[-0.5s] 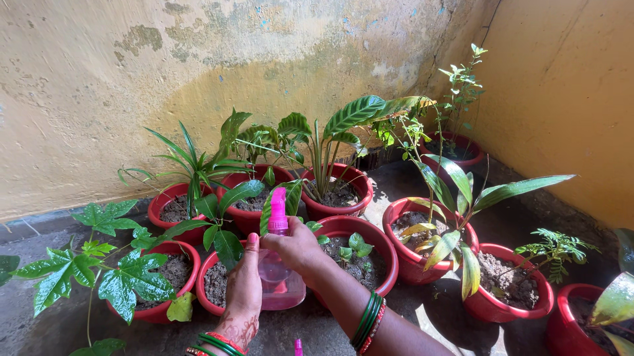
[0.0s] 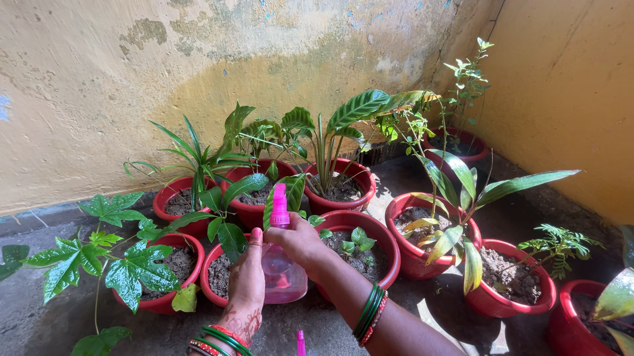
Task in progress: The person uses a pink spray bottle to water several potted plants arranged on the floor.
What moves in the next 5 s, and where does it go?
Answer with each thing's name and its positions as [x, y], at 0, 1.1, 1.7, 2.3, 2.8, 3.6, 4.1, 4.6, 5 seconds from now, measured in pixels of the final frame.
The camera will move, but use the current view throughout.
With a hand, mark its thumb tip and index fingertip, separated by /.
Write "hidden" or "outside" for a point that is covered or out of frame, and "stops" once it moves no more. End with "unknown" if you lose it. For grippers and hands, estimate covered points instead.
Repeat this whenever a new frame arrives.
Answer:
pink spray bottle: [281, 257] [284, 267] [285, 256] [285, 173] [293, 166] [317, 152] [331, 153] stops
left hand: [253, 230]/[272, 243] [254, 243]/[277, 250] [263, 230]/[287, 246] [272, 143]/[289, 161] [298, 163]/[296, 158] [314, 163]/[313, 150] [329, 159]/[329, 147] [330, 161]/[331, 149] [328, 163]/[326, 152]
right hand: [264, 233]/[272, 220] [264, 245]/[275, 229] [266, 231]/[275, 214] [278, 149]/[275, 146] [288, 146]/[287, 141] [309, 134]/[312, 129] [326, 136]/[329, 134] [326, 137]/[335, 132] [321, 141]/[328, 134]

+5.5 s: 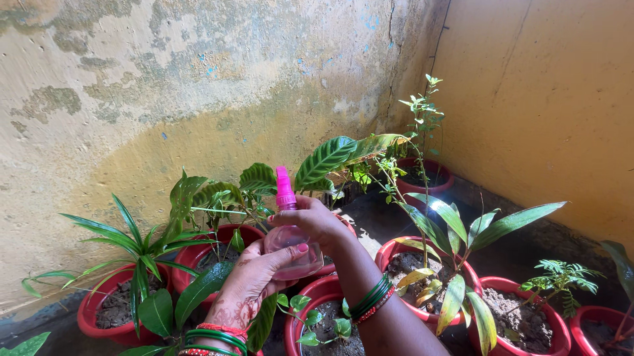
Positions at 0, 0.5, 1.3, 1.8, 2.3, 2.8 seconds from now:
pink spray bottle: [290, 233] [275, 245] [248, 256] [243, 258] [240, 261] [224, 261]
left hand: [296, 248]/[294, 237] [288, 254]/[283, 240] [257, 257]/[255, 240] [253, 258]/[251, 245] [250, 262]/[248, 249] [222, 252]/[230, 243]
right hand: [273, 219]/[277, 207] [258, 226]/[259, 216] [231, 242]/[223, 227] [227, 242]/[225, 230] [222, 245]/[218, 231] [203, 247]/[207, 229]

